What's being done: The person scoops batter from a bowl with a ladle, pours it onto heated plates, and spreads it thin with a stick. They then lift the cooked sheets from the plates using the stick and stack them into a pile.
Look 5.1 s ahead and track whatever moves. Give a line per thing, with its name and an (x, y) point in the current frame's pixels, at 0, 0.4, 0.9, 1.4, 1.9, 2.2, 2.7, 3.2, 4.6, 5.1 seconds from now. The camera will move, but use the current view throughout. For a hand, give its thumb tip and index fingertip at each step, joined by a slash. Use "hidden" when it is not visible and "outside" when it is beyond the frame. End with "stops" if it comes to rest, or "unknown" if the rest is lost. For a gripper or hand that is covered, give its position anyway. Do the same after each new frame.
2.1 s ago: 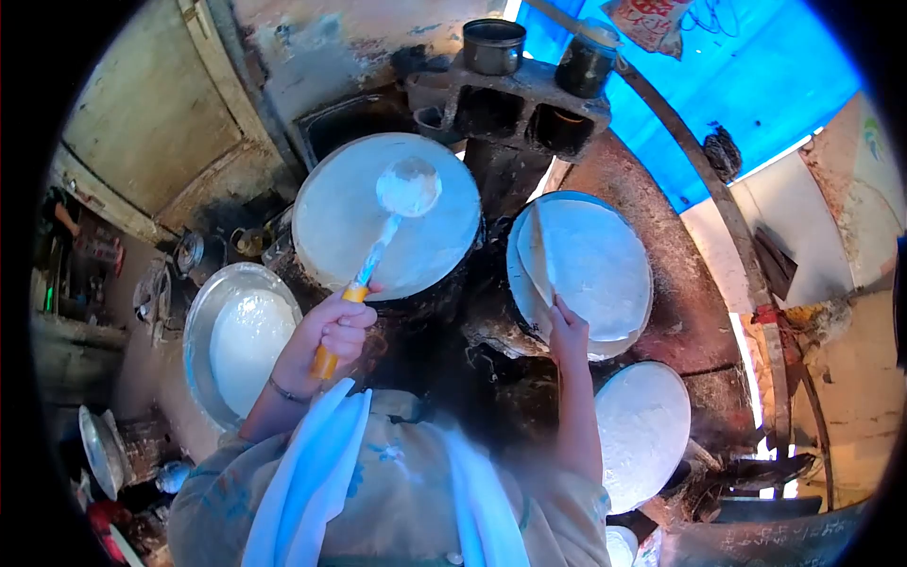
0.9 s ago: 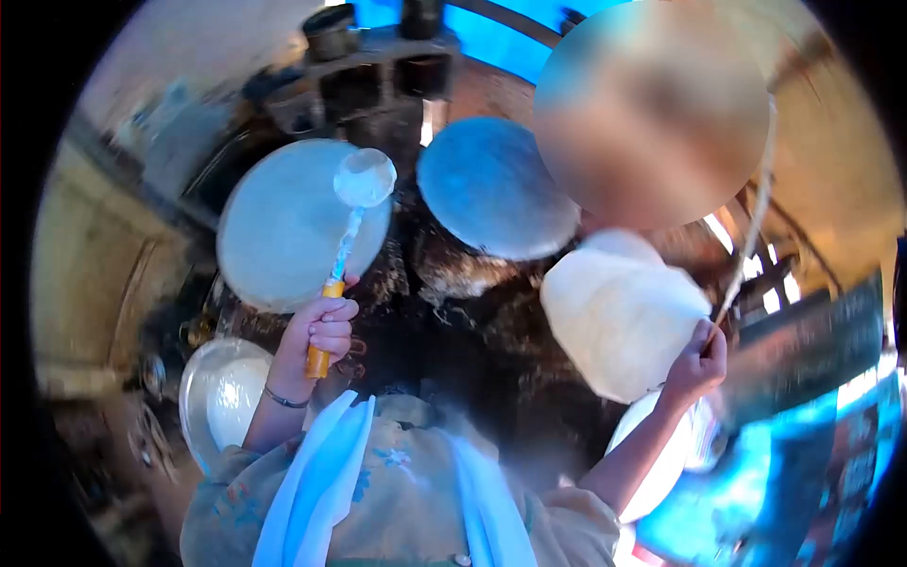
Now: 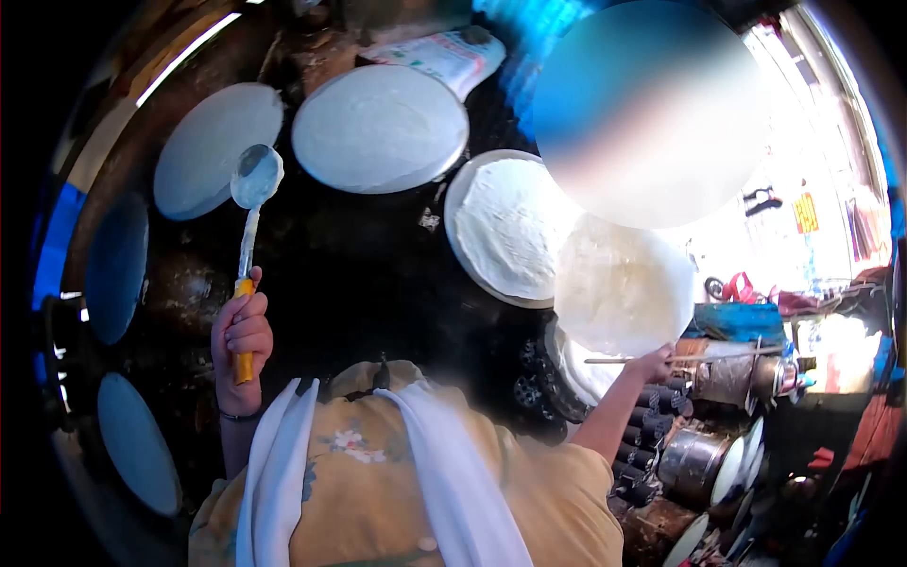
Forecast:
metal ladle with yellow handle: (249, 241) (354, 217) (250, 386) outside (381, 527) outside outside outside (120, 278) (106, 309)
long flat wooden stick: (677, 357) (609, 390) (619, 376) (353, 383) (353, 485) (348, 522) outside outside (162, 275) (161, 286)
thin round cooked sheet: (622, 291) (592, 331) (595, 361) hidden hidden hidden hidden hidden hidden hidden
left hand: (235, 292)/(252, 268) (317, 259)/(349, 236) (263, 427)/(270, 403) (339, 566)/outside (396, 518)/(392, 516) outside outside outside (137, 307)/(129, 290) (126, 330)/(117, 320)
right hand: (665, 345)/(661, 342) (588, 392)/(587, 394) (587, 382)/(590, 382) (397, 402)/(395, 389) (375, 476)/(367, 473) (364, 505)/(356, 506) outside outside (170, 289)/(170, 285) (164, 293)/(164, 284)

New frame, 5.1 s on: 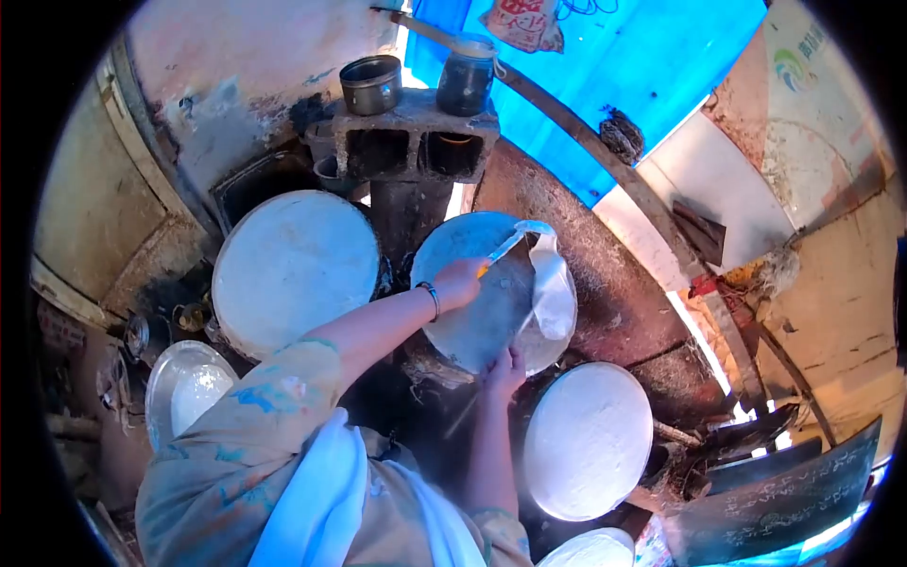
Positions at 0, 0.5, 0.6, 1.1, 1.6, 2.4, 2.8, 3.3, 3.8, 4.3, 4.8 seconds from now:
metal ladle with yellow handle: (503, 248) (420, 241) (400, 263) (324, 282) (306, 276) (306, 287) (317, 295) (345, 287) (218, 374) (191, 363) (239, 338)
long flat wooden stick: (513, 340) (545, 307) (513, 307) (527, 311) (538, 291) (505, 288) (517, 293) (515, 314) (371, 359) (434, 378) (506, 388)
left hand: (474, 282)/(487, 263) (408, 295)/(409, 268) (384, 316)/(384, 286) (311, 365)/(325, 337) (301, 356)/(311, 320) (306, 374)/(321, 327) (310, 375)/(327, 329) (331, 358)/(350, 321) (211, 444)/(232, 406) (194, 405)/(203, 384) (227, 408)/(245, 377)
right hand: (505, 348)/(514, 342) (537, 313)/(540, 311) (519, 319)/(521, 316) (541, 345)/(539, 340) (548, 336)/(545, 327) (540, 337)/(536, 328) (546, 332)/(540, 328) (547, 360)/(543, 355) (369, 366)/(367, 367) (427, 411)/(423, 411) (488, 423)/(494, 413)

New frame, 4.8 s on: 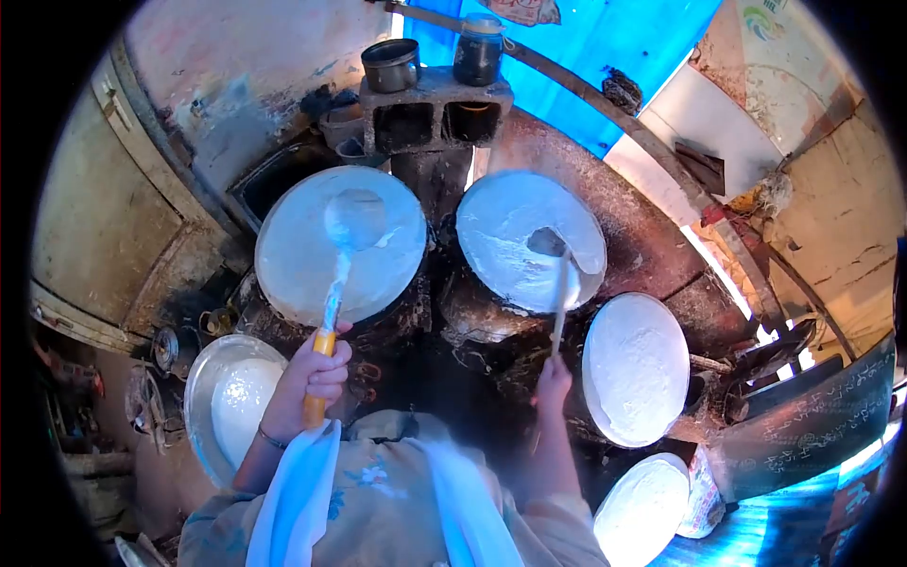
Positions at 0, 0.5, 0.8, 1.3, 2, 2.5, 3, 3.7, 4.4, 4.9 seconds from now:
metal ladle with yellow handle: (337, 288) (408, 296) (406, 300) (518, 254) (483, 253) (422, 206) (242, 342) (202, 376) (218, 407) (187, 386)
long flat wooden stick: (558, 323) (533, 300) (551, 323) (544, 307) (570, 285) (591, 281) (479, 293) (475, 407) (380, 293) (434, 242)
left hand: (329, 359)/(343, 327) (392, 360)/(408, 332) (393, 366)/(409, 337) (498, 309)/(511, 286) (500, 280)/(500, 281) (438, 269)/(445, 261) (256, 379)/(261, 368) (213, 393)/(212, 386) (235, 430)/(234, 419) (202, 413)/(200, 403)
right hand: (547, 358)/(550, 348) (523, 315)/(528, 308) (553, 324)/(544, 322) (553, 340)/(545, 347) (554, 324)/(555, 308) (587, 311)/(589, 296) (491, 330)/(499, 306) (480, 362)/(483, 353) (392, 326)/(395, 313) (437, 278)/(443, 267)

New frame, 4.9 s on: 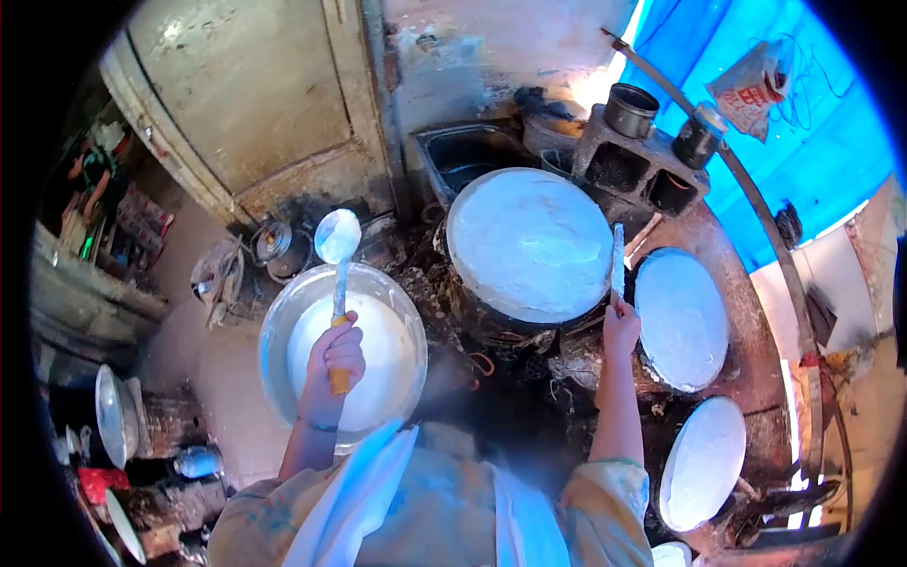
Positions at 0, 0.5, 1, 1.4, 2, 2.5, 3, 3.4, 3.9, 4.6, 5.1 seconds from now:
metal ladle with yellow handle: (340, 291) (363, 334) (407, 333) (392, 372) (374, 384) hidden hidden hidden hidden (366, 375) (365, 417)
long flat wooden stick: (618, 276) (580, 307) (563, 352) (628, 444) (508, 306) (591, 369) outside outside outside (393, 558) (438, 465)
left hand: (343, 324)/(349, 315) (371, 334)/(360, 338) (415, 339)/(416, 342) (420, 393)/(415, 394) (408, 407)/(405, 402) (455, 382)/(451, 373) (447, 379)/(443, 369) (459, 404)/(456, 393) (497, 410)/(495, 401) (375, 391)/(371, 396) (359, 445)/(361, 442)
right hand: (607, 307)/(614, 301) (561, 320)/(565, 315) (559, 395)/(567, 381) (590, 489)/(597, 478) (513, 343)/(517, 333) (579, 396)/(592, 386) outside outside outside outside (422, 506)/(434, 494)

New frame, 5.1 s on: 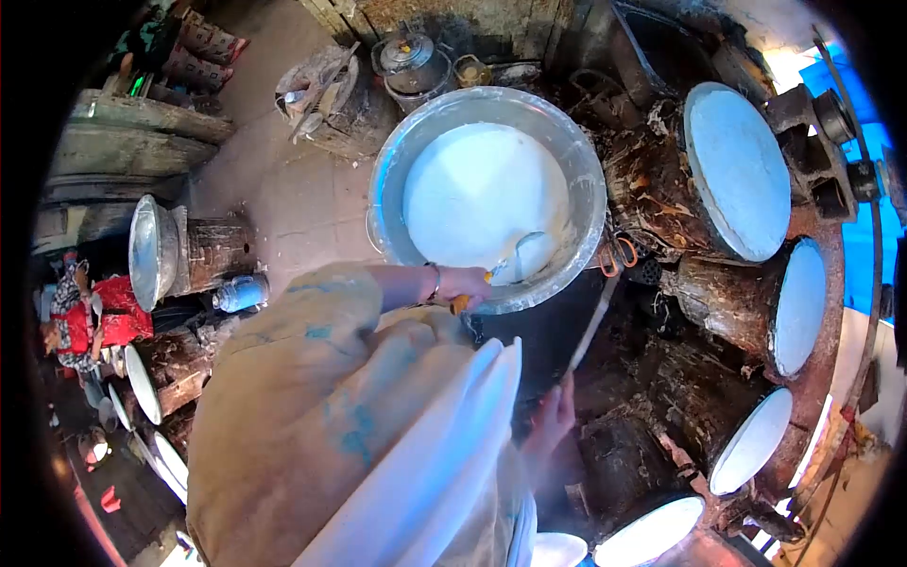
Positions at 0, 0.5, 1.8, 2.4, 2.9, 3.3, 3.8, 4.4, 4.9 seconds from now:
metal ladle with yellow handle: (500, 266) (509, 266) (689, 520) outside outside (609, 564) (635, 530) outside (676, 558)
long flat wooden stick: (584, 344) (558, 290) (628, 507) (533, 553) (534, 563) (565, 557) (563, 566) (575, 555) outside
left hand: (484, 300)/(485, 296) (482, 312)/(499, 298) (638, 514)/(652, 506) (557, 565)/(561, 566) (576, 554)/(576, 560) (606, 546)/(609, 552) (626, 517)/(636, 509) outside/(635, 561) (652, 561)/(655, 550)
right hand: (554, 391)/(567, 377) (546, 353)/(546, 333) (582, 498)/(603, 512) (528, 538)/(527, 539) (541, 549)/(542, 547) (558, 551)/(558, 548) (556, 562)/(556, 557) (544, 564)/(544, 560) (538, 565)/(538, 559)

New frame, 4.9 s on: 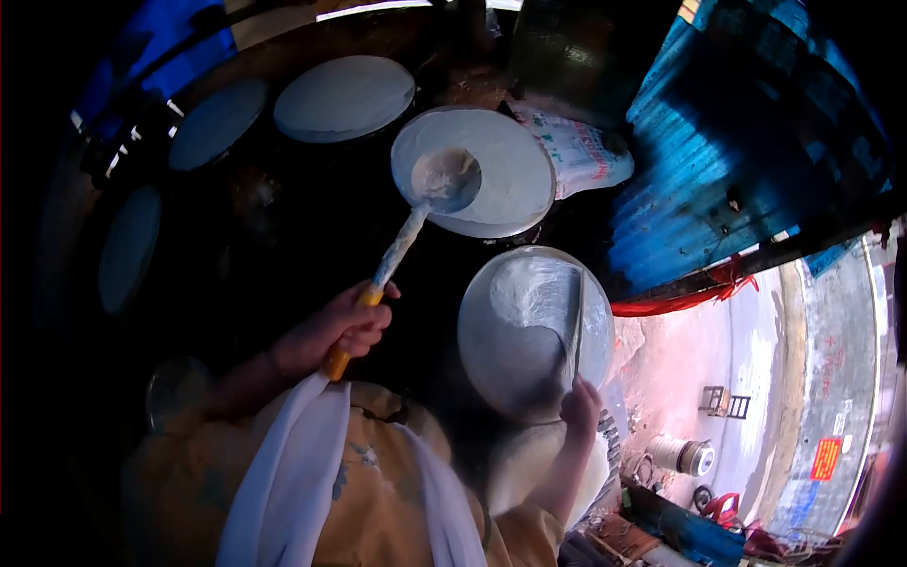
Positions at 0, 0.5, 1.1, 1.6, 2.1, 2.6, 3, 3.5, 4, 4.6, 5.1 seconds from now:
metal ladle with yellow handle: (400, 248) (411, 252) (416, 290) (336, 325) (264, 369) (304, 352) (330, 351) (351, 365) (364, 379) (491, 373) (448, 357)
long flat wooden stick: (578, 340) (537, 326) (530, 398) (510, 345) (471, 412) (524, 405) (547, 407) (525, 377) (531, 396) (496, 366) (498, 369)
left hand: (384, 310)/(392, 297) (388, 327)/(400, 301) (398, 364)/(410, 339) (326, 387)/(340, 365) (265, 423)/(278, 401) (291, 410)/(308, 390) (313, 405)/(330, 385) (328, 412)/(347, 396) (330, 432)/(354, 410) (478, 422)/(471, 407) (449, 389)/(449, 390)
right hand: (569, 385)/(563, 384) (566, 371)/(563, 377) (568, 437)/(565, 440) (501, 398)/(500, 385) (458, 412)/(452, 417) (493, 424)/(480, 427) (516, 427)/(521, 422) (504, 395)/(514, 387) (525, 405)/(531, 396) (465, 413)/(466, 399) (484, 405)/(484, 390)

